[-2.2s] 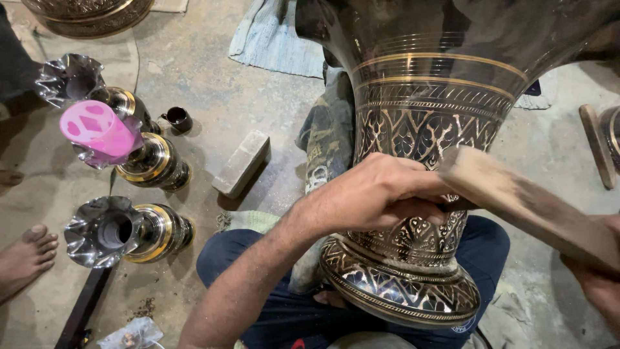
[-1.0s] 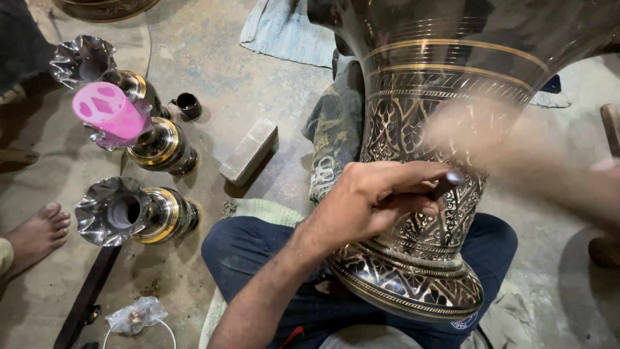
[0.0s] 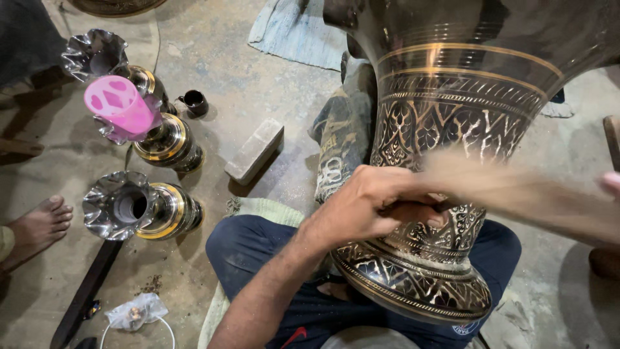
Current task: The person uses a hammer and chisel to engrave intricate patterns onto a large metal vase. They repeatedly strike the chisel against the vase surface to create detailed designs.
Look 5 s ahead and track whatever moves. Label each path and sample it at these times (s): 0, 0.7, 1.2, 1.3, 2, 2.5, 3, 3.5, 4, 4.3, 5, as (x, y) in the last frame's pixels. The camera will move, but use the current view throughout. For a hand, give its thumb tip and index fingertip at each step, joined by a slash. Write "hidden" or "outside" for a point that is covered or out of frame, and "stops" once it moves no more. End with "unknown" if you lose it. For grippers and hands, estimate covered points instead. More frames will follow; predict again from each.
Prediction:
wooden mallet stick: (528, 197) (530, 196) (531, 196) (531, 196) (566, 180) (538, 179) (479, 189) (471, 179) (475, 182) (510, 171) (552, 189)
metal chisel: (446, 205) (455, 195) (456, 201) (449, 205) (451, 202) (438, 201) (429, 203) (420, 206) (402, 210) (392, 212) (500, 205)
left hand: (435, 219)/(454, 191) (438, 213)/(460, 177) (436, 214)/(459, 188) (435, 218)/(459, 187) (431, 224)/(448, 192) (423, 221)/(435, 204) (418, 220)/(432, 201) (410, 223)/(423, 191) (404, 224)/(412, 195) (402, 227)/(411, 206) (475, 224)/(507, 193)
right hand: (571, 220)/(579, 211) (576, 228)/(579, 215) (580, 230)/(582, 215) (581, 230)/(582, 215) (579, 230)/(576, 211) (572, 222)/(564, 200) (565, 212)/(549, 184) (551, 210)/(534, 183) (547, 214)/(529, 185) (547, 200)/(550, 175) (570, 244)/(579, 219)

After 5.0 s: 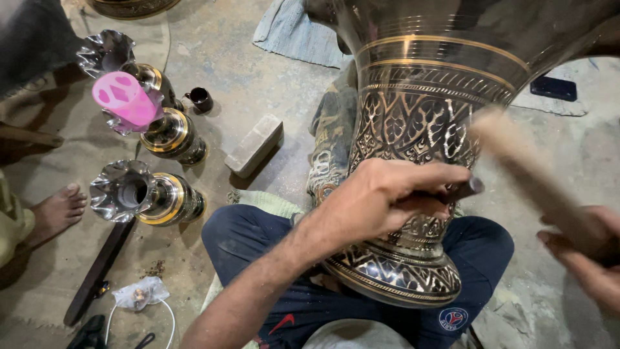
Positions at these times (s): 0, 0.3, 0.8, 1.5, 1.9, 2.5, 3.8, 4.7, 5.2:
wooden mallet stick: (542, 184) (513, 193) (534, 194) hidden hidden hidden hidden (511, 227) (575, 132)
metal chisel: (461, 191) (462, 196) (468, 196) (462, 194) (463, 197) (460, 200) (449, 204) (435, 207) (427, 209)
left hand: (439, 211)/(466, 178) (441, 213)/(473, 184) (442, 213)/(472, 182) (443, 214)/(467, 180) (446, 215)/(469, 182) (438, 218)/(457, 192) (434, 224)/(454, 189) (424, 237)/(443, 205) (401, 224)/(435, 195)
right hand: (560, 241)/(570, 215) (541, 241)/(549, 230) (561, 229)/(569, 229) (577, 227)/(584, 232) (577, 227)/(583, 234) (561, 220)/(571, 224) (565, 228)/(575, 226) (561, 248)/(565, 234) (567, 241)/(573, 231)

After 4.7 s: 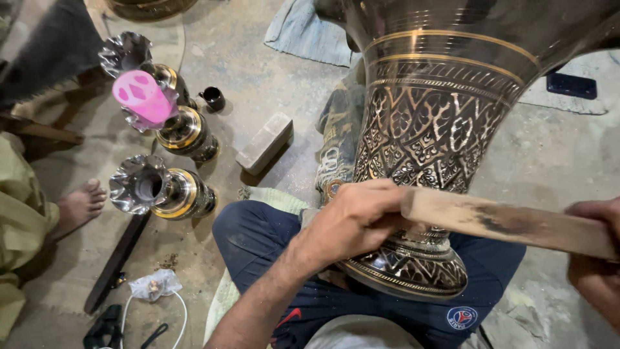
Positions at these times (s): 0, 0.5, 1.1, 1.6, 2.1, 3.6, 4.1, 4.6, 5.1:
wooden mallet stick: (512, 222) (581, 126) (535, 158) (490, 144) (481, 126) (429, 180) (421, 176) (463, 146) (412, 167)
metal chisel: (425, 198) (418, 200) (344, 168) (355, 169) (361, 170) hidden hidden (378, 181) (378, 185)
large engraved metal vase: (432, 118) (432, 118) (421, 114) (418, 120) stops
left hand: (415, 228)/(433, 196) (393, 215)/(424, 186) (366, 181)/(359, 159) (370, 181)/(363, 154) (364, 189)/(369, 159) (372, 204)/(382, 191) (379, 197)/(381, 181) (382, 196)/(386, 179) (387, 200)/(389, 186)
right hand: (563, 243)/(567, 229) (574, 238)/(580, 227) (563, 220)/(570, 206) (552, 165)/(555, 144) (552, 166)/(555, 142) (528, 193)/(511, 168) (517, 190)/(500, 160) (516, 184)/(515, 154) (509, 188)/(500, 157)

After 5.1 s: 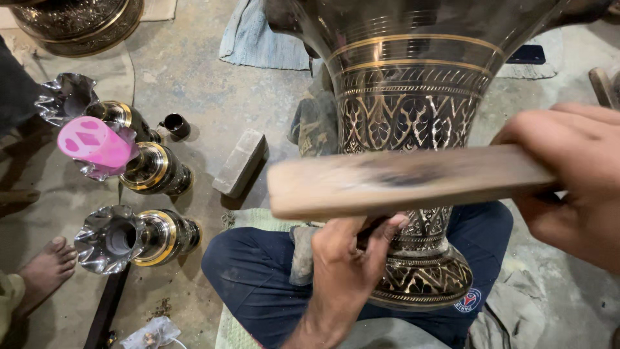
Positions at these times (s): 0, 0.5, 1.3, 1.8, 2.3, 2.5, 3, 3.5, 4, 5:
wooden mallet stick: (412, 180) (406, 177) (424, 190) (421, 200) (445, 197) (486, 159) (499, 130) (462, 126) (442, 158) (387, 173)
metal chisel: (382, 209) (383, 212) hidden hidden hidden (386, 169) (405, 165) (396, 166) hidden hidden
left hand: (394, 223)/(394, 209) (388, 223)/(391, 206) (395, 222)/(393, 209) (396, 225)/(405, 210) (393, 224)/(395, 206) (392, 188)/(386, 153) (407, 181)/(409, 147) (401, 179)/(401, 164) (414, 185)/(410, 166) (412, 194)/(409, 179)
right hand: (515, 191)/(501, 162) (504, 180)/(482, 150) (507, 202)/(505, 172) (516, 214)/(503, 179) (524, 210)/(522, 181) (524, 190)/(537, 151) (576, 146)/(566, 130) (576, 151)/(546, 133) (556, 154)/(540, 126) (518, 158)/(506, 126)

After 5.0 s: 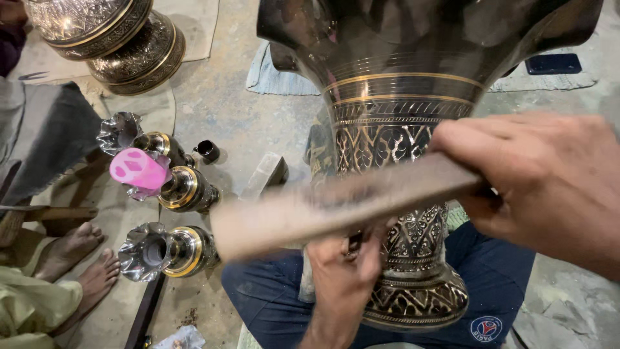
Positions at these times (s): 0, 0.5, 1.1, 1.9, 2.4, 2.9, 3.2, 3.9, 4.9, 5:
wooden mallet stick: (349, 204) (380, 207) (433, 157) (414, 180) (403, 185) (433, 178) (413, 209) (426, 205) (395, 216) (397, 200)
left hand: (382, 221)/(378, 206) (383, 230)/(377, 214) (393, 217)/(388, 186) (392, 219)/(388, 205) (390, 225)/(394, 213) (390, 222)/(391, 204) (394, 224)/(389, 212) (397, 231)/(402, 217) (396, 234)/(396, 219) (392, 236)/(398, 220)
right hand: (473, 189)/(453, 159) (478, 187)/(465, 166) (528, 170)/(514, 151) (518, 195)/(499, 167) (512, 199)/(491, 168) (523, 186)/(518, 161) (526, 197)/(509, 168) (527, 197)/(512, 168) (499, 217)/(492, 189) (496, 218)/(491, 192)

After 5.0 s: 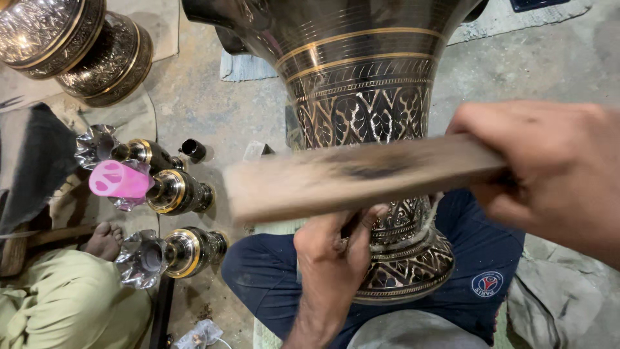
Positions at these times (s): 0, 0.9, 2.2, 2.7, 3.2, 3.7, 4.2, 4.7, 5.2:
wooden mallet stick: (366, 177) (375, 200) (389, 196) (409, 185) (434, 176) (451, 186) (570, 213) (530, 185) (547, 158)
metal chisel: hidden hidden hidden hidden (383, 207) (404, 189) (428, 170) (475, 176) (481, 176)
left hand: (367, 215)/(369, 198) (382, 215)/(375, 200) (388, 218)/(380, 203) (390, 220)/(386, 203) (389, 224)/(387, 208) (392, 224)/(395, 209) (424, 204)/(434, 160) (458, 186)/(485, 155) (457, 191)/(482, 158)
right hand: (473, 179)/(462, 152) (485, 178)/(469, 150) (494, 186)/(486, 157) (499, 189)/(495, 165) (511, 196)/(506, 169) (539, 206)/(536, 182) (501, 230)/(514, 229) (514, 243)/(507, 225) (507, 219)/(514, 203)

